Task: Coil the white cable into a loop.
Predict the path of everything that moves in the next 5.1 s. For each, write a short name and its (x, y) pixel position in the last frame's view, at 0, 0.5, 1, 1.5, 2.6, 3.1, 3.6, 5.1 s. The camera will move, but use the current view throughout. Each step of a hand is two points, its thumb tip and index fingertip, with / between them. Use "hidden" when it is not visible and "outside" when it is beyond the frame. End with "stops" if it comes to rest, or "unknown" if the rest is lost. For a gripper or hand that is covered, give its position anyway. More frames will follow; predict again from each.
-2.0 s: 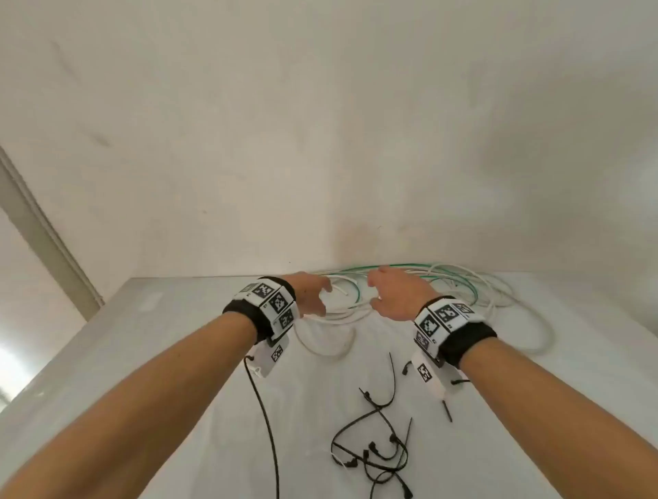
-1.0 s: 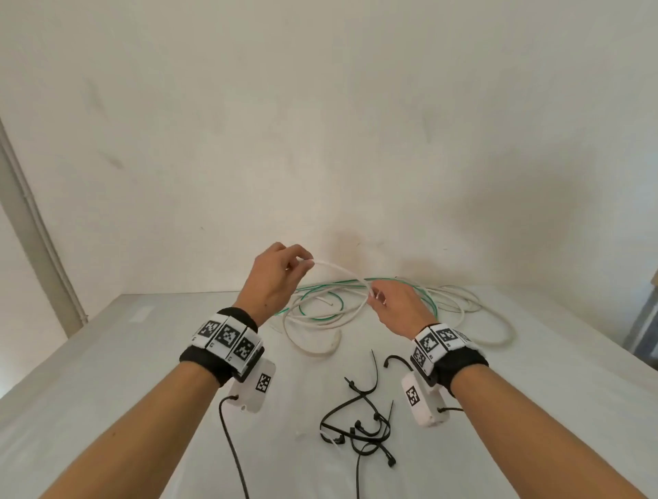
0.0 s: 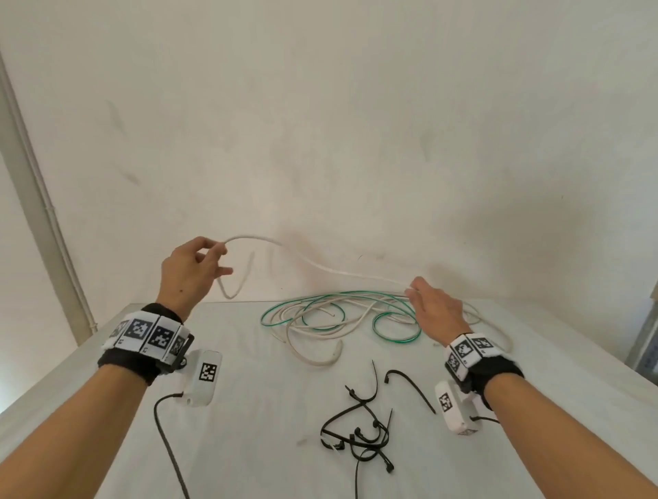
white cable: (314, 263) (351, 254) (338, 289) (325, 294) (331, 283) (325, 287) (331, 276) (320, 267)
left hand: (222, 246)/(226, 254) (292, 288)/(295, 300) (305, 290)/(310, 296) (314, 273)/(313, 291) (318, 266)/(314, 280) (306, 264)/(313, 271) (326, 254)/(331, 282) (300, 241)/(277, 248)
right hand: (411, 288)/(416, 298) (395, 242)/(392, 254) (372, 269)/(369, 274) (342, 285)/(335, 293) (358, 263)/(348, 276) (348, 279)/(333, 284) (346, 274)/(340, 277) (350, 255)/(346, 258)

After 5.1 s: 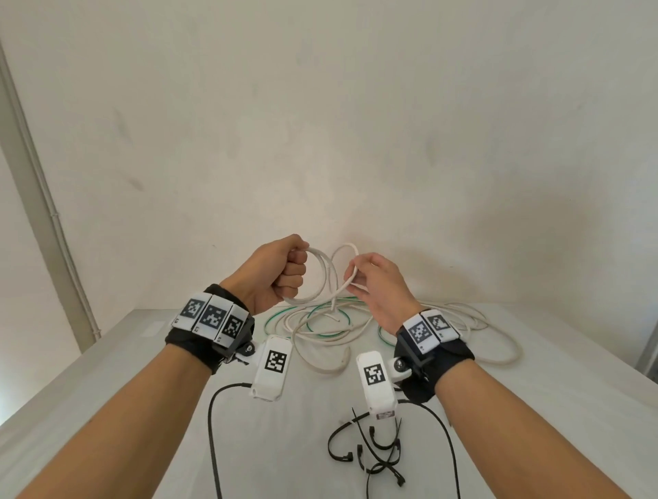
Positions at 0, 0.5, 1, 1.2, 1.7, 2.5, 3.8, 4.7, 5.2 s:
white cable: (327, 274) (324, 279) (327, 276) (333, 273) (329, 267) (346, 265) (348, 291) (335, 291) (337, 308)
left hand: (306, 248)/(283, 255) (326, 258)/(307, 263) (323, 262)/(308, 234) (336, 255)/(339, 260) (314, 233)/(301, 262) (328, 255)/(338, 269) (345, 247)/(332, 270) (340, 249)/(321, 276) (343, 265)/(324, 280)
right hand: (357, 260)/(353, 264) (332, 250)/(323, 259) (348, 248)/(336, 257) (343, 237)/(333, 249) (352, 237)/(346, 246) (376, 242)/(374, 262) (350, 245)/(331, 233) (337, 242)/(334, 258) (338, 245)/(341, 263)

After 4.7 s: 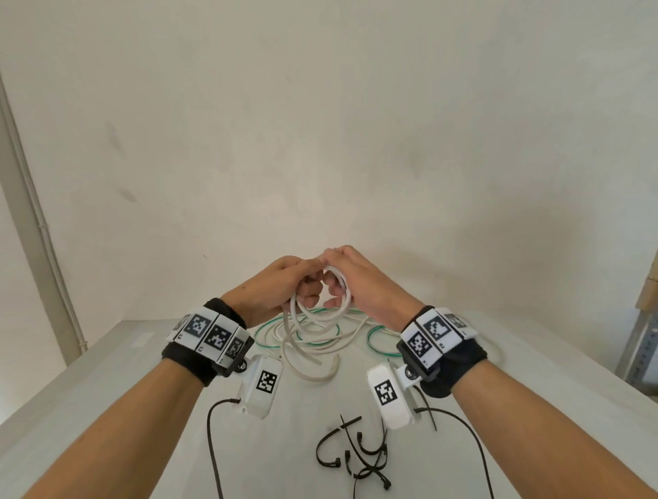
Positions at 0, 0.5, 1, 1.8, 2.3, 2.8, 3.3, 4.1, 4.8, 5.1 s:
white cable: (322, 298) (323, 315) (327, 305) (328, 300) (322, 322) (314, 321) (313, 320) (321, 308) (329, 301) (330, 298)
left hand: (326, 258)/(307, 284) (329, 274)/(311, 288) (328, 255)/(318, 290) (311, 261)/(326, 285) (321, 276)/(308, 300) (310, 291)/(308, 301) (310, 275)/(302, 299) (296, 269)/(302, 287) (301, 288)/(319, 301) (328, 279)/(328, 291)
right hand: (323, 252)/(321, 267) (324, 255)/(327, 272) (341, 248)/(341, 262) (348, 264)/(349, 277) (319, 275)/(338, 305) (315, 289)/(329, 298) (320, 292)/(334, 304) (332, 271)/(342, 287) (346, 260)/(355, 279) (345, 257)/(348, 283)

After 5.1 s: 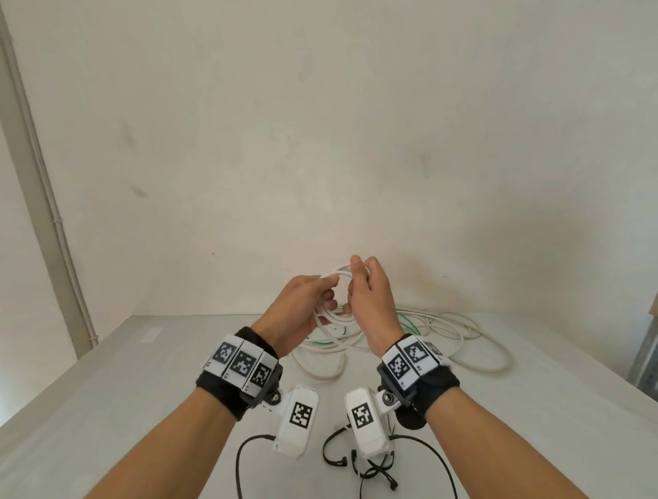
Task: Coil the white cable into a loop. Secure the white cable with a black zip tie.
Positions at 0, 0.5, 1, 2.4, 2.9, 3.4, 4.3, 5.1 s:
white cable: (339, 296) (333, 294) (316, 288) (339, 301) (341, 303) (334, 303) (337, 284) (337, 330)
left hand: (338, 278)/(337, 289) (331, 259)/(313, 278) (300, 251)/(289, 280) (319, 256)/(340, 287) (315, 260)/(340, 288) (298, 258)/(322, 285) (305, 247)/(323, 278) (323, 297)/(323, 315)
right hand: (354, 256)/(357, 282) (349, 259)/(351, 286) (345, 275)/(340, 302) (344, 294)/(337, 289) (355, 278)/(356, 297) (340, 287)/(339, 297) (358, 270)/(347, 292) (351, 303)/(346, 322)

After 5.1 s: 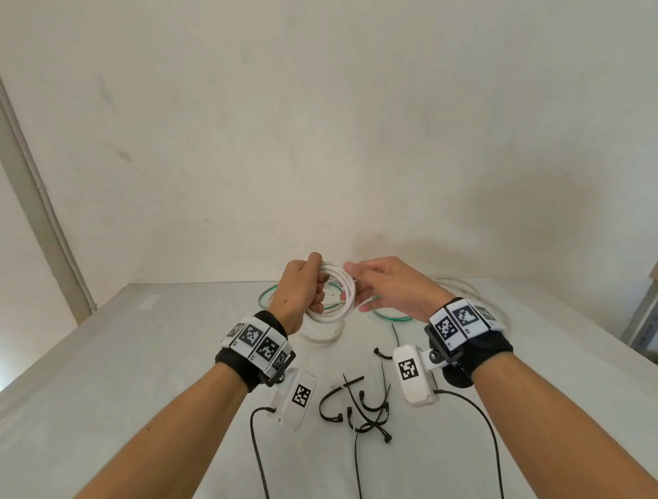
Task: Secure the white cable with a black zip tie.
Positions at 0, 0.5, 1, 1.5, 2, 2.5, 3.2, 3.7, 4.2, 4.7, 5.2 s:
white cable: (332, 293) (332, 305) (323, 299) (324, 291) (326, 300) (330, 307) (333, 310) (327, 297) (330, 292) (332, 295) (329, 307)
black zip tie: (376, 409) (379, 383) (364, 269) (338, 277) (333, 266) (340, 272) (348, 283) (344, 275) (345, 280) (341, 283) (341, 288)
left hand: (318, 260)/(317, 278) (312, 266)/(320, 288) (301, 257)/(311, 290) (296, 249)/(308, 286) (331, 262)/(337, 268) (334, 269)/(341, 264) (344, 280)/(347, 284) (337, 269)/(340, 273) (333, 270)/(344, 269) (337, 272)/(340, 275) (339, 271)/(347, 273)
right hand: (346, 265)/(342, 284) (380, 356)/(382, 350) (377, 261)/(370, 266) (351, 270)/(346, 273) (342, 271)/(340, 273) (348, 266)/(344, 270) (358, 269)/(355, 270) (357, 259)/(355, 260) (353, 268)/(349, 270) (352, 274)/(348, 273) (354, 274)/(352, 278)

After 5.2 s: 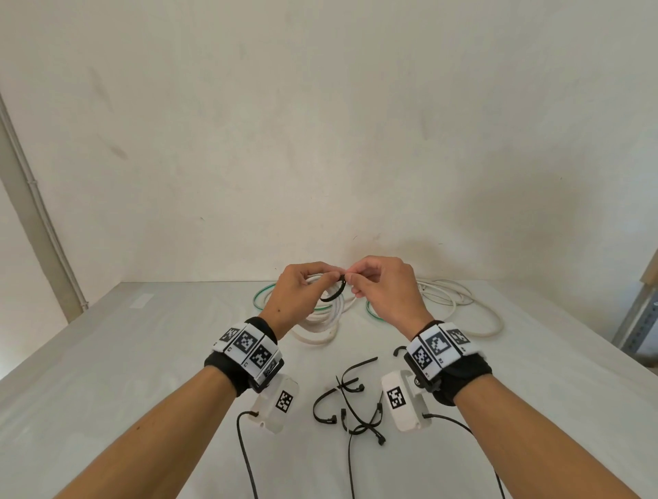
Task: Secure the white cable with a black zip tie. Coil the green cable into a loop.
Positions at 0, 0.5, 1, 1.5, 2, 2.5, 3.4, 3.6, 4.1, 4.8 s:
white cable: (325, 309) (327, 313) (333, 311) (341, 311) (351, 310) (381, 308) (480, 366) (487, 365) (504, 361) (504, 361)
black zip tie: (337, 289) (347, 284) (352, 269) (356, 269) (360, 267) (383, 266) (466, 310) (484, 320) (484, 320) hidden
green cable: (343, 292) (343, 292) (343, 292) (343, 292) (343, 292) (343, 292) (343, 292) (343, 292) (343, 292) (368, 248)
left hand: (335, 273)/(343, 275) (347, 277)/(343, 284) (344, 275)/(345, 281) (350, 277)/(351, 284) (349, 269)/(357, 280) (358, 293)/(368, 307) (387, 313)/(386, 331) (374, 303)/(376, 320) (357, 291)/(360, 305) (334, 213)/(350, 219)
right hand: (350, 275)/(348, 279) (363, 257)/(361, 262) (350, 263)/(347, 267) (357, 255)/(353, 264) (358, 259)/(359, 263) (393, 293)/(391, 302) (483, 332)/(485, 327) (421, 321)/(417, 321) (393, 302)/(392, 302) (363, 258)/(368, 261)

